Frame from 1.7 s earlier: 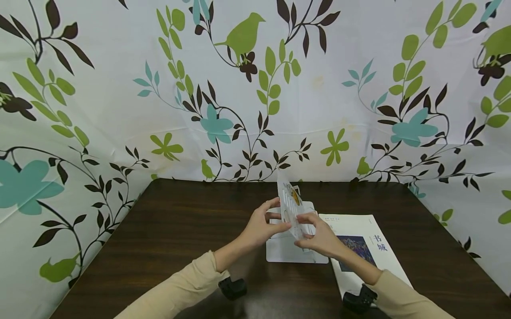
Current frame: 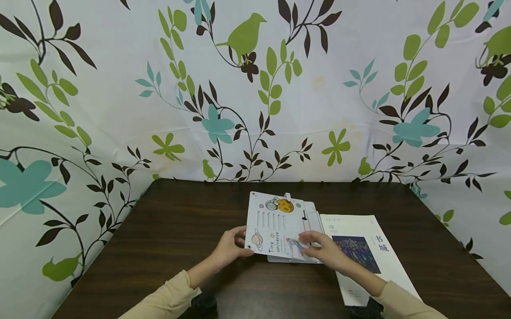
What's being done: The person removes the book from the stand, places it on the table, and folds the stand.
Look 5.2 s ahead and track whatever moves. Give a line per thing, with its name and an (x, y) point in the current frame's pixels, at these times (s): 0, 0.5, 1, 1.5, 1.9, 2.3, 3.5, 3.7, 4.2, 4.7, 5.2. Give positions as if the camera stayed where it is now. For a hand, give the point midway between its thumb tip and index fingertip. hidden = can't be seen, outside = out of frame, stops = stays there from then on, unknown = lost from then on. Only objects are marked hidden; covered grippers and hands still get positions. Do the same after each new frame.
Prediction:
right hand: (299, 246) (299, 252) (302, 244) (319, 237) (318, 243) (318, 243) (306, 241) (296, 248) (292, 258) stops

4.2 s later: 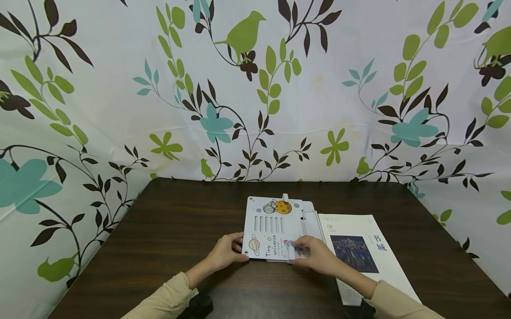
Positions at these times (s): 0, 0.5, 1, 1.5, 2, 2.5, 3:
right hand: (291, 258) (290, 258) (290, 256) (290, 256) (295, 226) (294, 202) unknown

